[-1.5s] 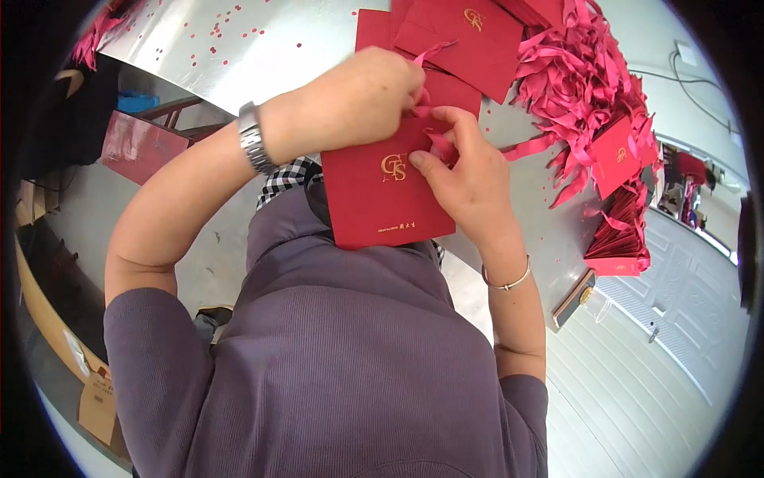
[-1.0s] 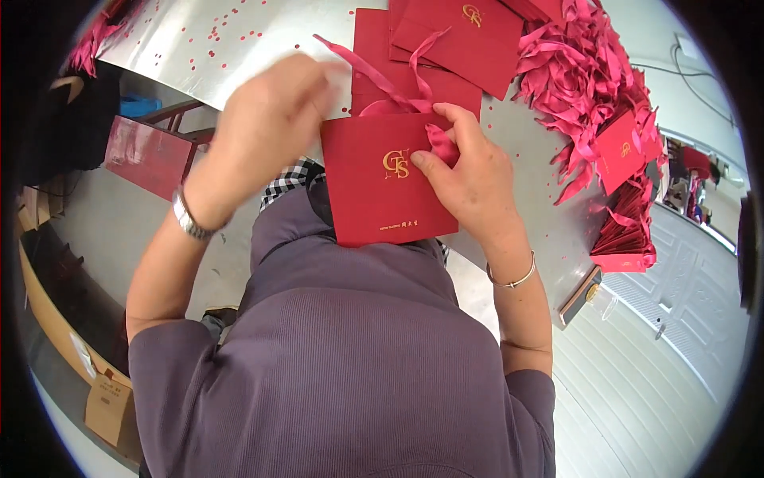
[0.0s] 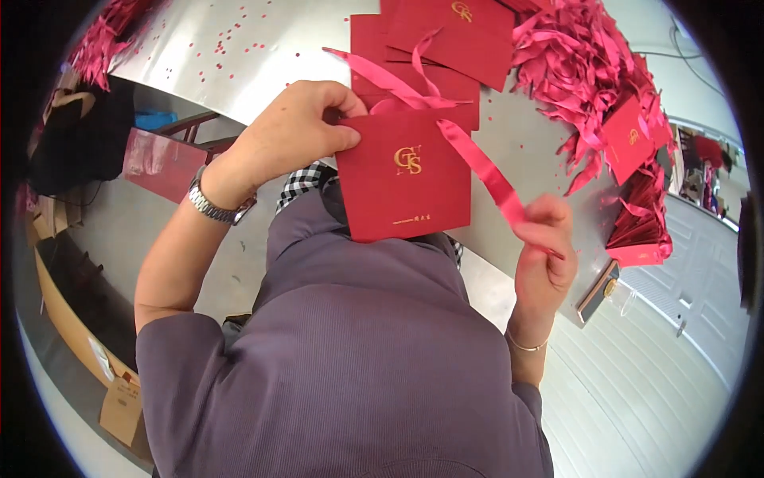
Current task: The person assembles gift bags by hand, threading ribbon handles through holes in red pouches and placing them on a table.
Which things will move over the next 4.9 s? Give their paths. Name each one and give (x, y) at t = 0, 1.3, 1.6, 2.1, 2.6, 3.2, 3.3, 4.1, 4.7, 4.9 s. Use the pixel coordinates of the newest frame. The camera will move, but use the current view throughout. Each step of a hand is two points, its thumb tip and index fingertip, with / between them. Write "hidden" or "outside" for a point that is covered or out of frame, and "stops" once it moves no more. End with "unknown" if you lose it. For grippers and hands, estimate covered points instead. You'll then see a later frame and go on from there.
red gift bag with gold logo: (405, 174) (383, 176) (369, 180) (390, 180) (390, 174) (386, 172) (385, 171) (379, 168) (387, 172) (390, 170)
pink satin ribbon: (485, 171) (438, 127) (435, 125) (441, 113) (444, 120) (439, 113) (439, 114) (444, 103) (455, 121) (463, 123)
left hand: (348, 136)/(353, 125) (347, 136)/(353, 125) (351, 132)/(356, 120) (358, 130)/(362, 117) (352, 125)/(365, 119) (350, 124)/(362, 118) (350, 126)/(362, 120) (356, 122)/(367, 107) (368, 126)/(386, 122) (368, 125)/(381, 120)
right hand: (519, 244)/(516, 217) (377, 140)/(388, 144) (375, 135)/(389, 147) (387, 136)/(394, 141) (386, 138)/(391, 141) (381, 135)/(387, 139) (382, 136)/(388, 139) (380, 116)/(390, 111) (371, 142)/(395, 126) (373, 148)/(394, 123)

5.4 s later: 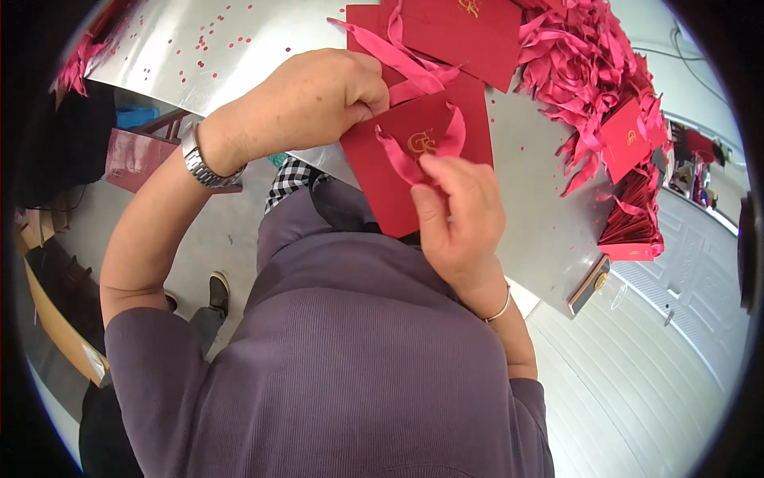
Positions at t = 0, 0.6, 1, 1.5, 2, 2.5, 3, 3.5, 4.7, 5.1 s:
red gift bag with gold logo: (414, 160) (408, 159) (414, 158) (426, 137) (534, 169) (622, 137) (615, 143) (632, 159) stops
pink satin ribbon: (415, 172) (424, 179) (401, 112) (407, 94) (522, 116) (654, 137) (638, 128) hidden hidden hidden
red gift bag with gold logo: (473, 108) (473, 108) (473, 108) (473, 108) (473, 108) (473, 108) (473, 108) (446, 81) (433, 114) (421, 118)
left hand: (362, 111)/(368, 105) (352, 111)/(356, 106) (312, 30)/(311, 30) (333, 92)/(315, 93) (454, 92)/(443, 74) (517, 135)/(535, 94) (452, 101)/(460, 81) (402, 78)/(421, 44) (422, 94)/(422, 59) (417, 96)/(419, 80)
right hand: (423, 184)/(431, 162) (426, 197)/(411, 187) (404, 183)/(395, 173) (392, 182)/(388, 176) (552, 186)/(572, 174) (629, 164)/(646, 171) (598, 109)/(630, 108) (600, 129)/(623, 122) (456, 117)/(461, 118) (441, 110)/(447, 116)

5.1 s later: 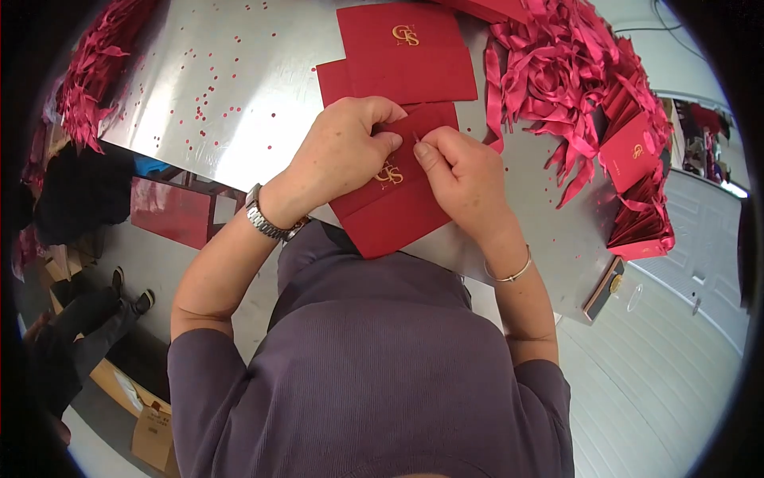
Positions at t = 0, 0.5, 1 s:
pink satin ribbon: (494, 129) (485, 109) (486, 106)

